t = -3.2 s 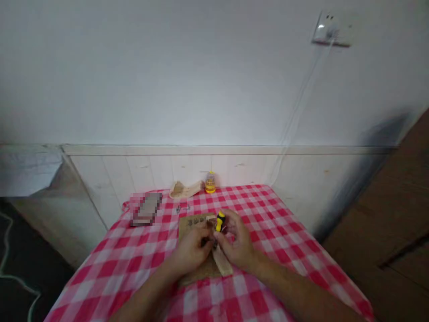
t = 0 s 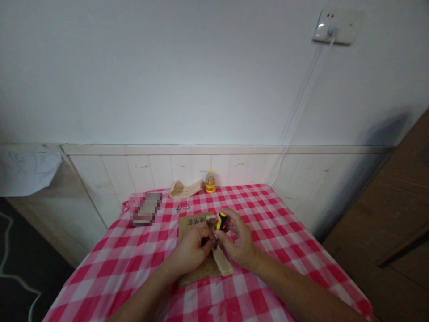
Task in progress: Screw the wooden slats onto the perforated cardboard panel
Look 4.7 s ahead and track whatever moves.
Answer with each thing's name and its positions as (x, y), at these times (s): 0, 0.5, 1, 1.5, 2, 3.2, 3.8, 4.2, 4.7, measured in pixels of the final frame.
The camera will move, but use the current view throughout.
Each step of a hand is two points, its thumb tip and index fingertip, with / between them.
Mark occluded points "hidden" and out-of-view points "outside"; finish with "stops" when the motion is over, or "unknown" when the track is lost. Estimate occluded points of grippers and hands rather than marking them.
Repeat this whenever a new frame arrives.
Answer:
yellow and black screwdriver: (221, 224) (222, 223) (221, 215) (219, 216) (221, 216) (222, 222) stops
left hand: (215, 239)/(214, 249) (213, 239)/(214, 247) (205, 230)/(212, 230) (205, 230)/(211, 232) (205, 230)/(212, 232) (213, 241)/(214, 248) stops
right hand: (219, 230)/(221, 210) (217, 228)/(221, 209) (219, 219)/(224, 201) (219, 221)/(221, 202) (217, 222)/(222, 205) (223, 226)/(225, 203) (224, 228)/(224, 205) (224, 228)/(224, 205) (218, 230)/(221, 210)

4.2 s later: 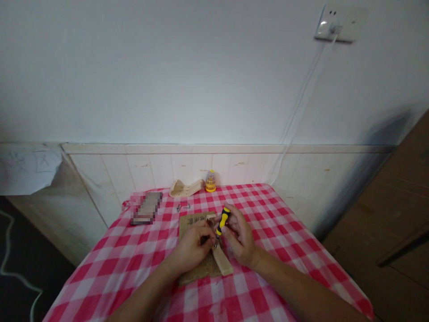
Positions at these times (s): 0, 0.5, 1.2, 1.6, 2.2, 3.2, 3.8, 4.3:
left hand: (215, 239)/(215, 248) (214, 240)/(215, 247) (208, 233)/(212, 234) (205, 229)/(211, 229) (205, 230)/(213, 231) (213, 237)/(214, 245) stops
right hand: (224, 227)/(225, 205) (218, 229)/(221, 209) (224, 218)/(229, 200) (222, 218)/(226, 200) (221, 222)/(223, 204) (223, 226)/(225, 205) (221, 228)/(222, 207) (216, 230)/(221, 210)

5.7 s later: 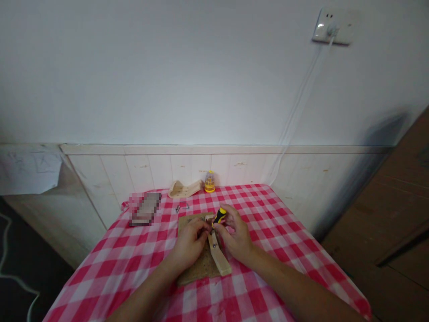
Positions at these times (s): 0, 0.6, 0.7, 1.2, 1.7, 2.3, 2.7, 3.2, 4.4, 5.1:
left hand: (206, 230)/(211, 232) (211, 239)/(213, 242) (212, 240)/(214, 245) (212, 241)/(214, 246) (212, 240)/(214, 246) (208, 235)/(212, 233) (204, 232)/(211, 231) (205, 230)/(211, 231) (212, 240)/(214, 245) (213, 239)/(214, 247)
right hand: (217, 222)/(219, 204) (222, 223)/(225, 203) (221, 224)/(224, 204) (221, 228)/(222, 208) (219, 229)/(221, 209) (222, 219)/(228, 202) (220, 219)/(225, 201) (220, 222)/(221, 204) (221, 226)/(224, 206) (217, 230)/(220, 210)

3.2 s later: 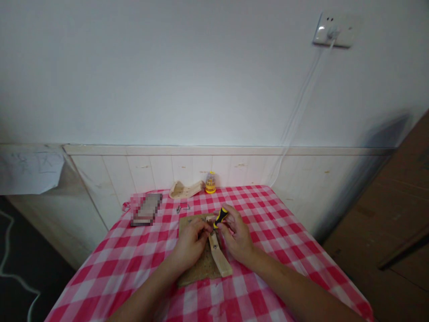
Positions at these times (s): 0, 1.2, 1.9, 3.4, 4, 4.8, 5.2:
left hand: (206, 231)/(211, 233) (212, 241)/(214, 246) (213, 241)/(214, 248) (204, 231)/(211, 233) (206, 232)/(211, 232) (214, 241)/(215, 248) (213, 242)/(215, 248)

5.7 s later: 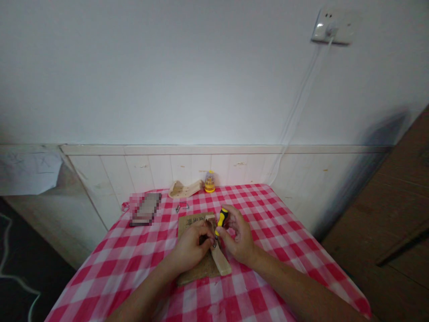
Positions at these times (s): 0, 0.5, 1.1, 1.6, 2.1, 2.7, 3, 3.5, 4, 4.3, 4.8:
left hand: (212, 239)/(213, 244) (206, 230)/(213, 231) (206, 230)/(211, 232) (205, 231)/(212, 232) (207, 230)/(214, 231) (213, 240)/(214, 247) (212, 241)/(214, 247) (212, 240)/(213, 247) (205, 231)/(211, 230) stops

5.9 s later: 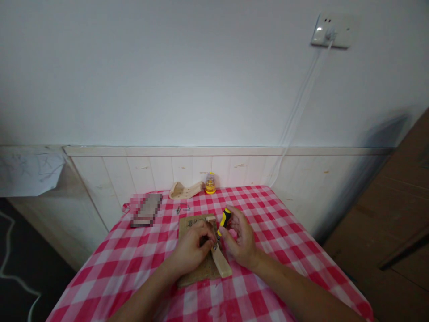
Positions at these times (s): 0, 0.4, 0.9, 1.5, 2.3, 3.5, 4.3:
left hand: (212, 240)/(214, 245) (211, 243)/(215, 247) (213, 242)/(214, 248) (206, 233)/(212, 233) (206, 232)/(212, 233) (213, 239)/(215, 245) (213, 242)/(214, 248)

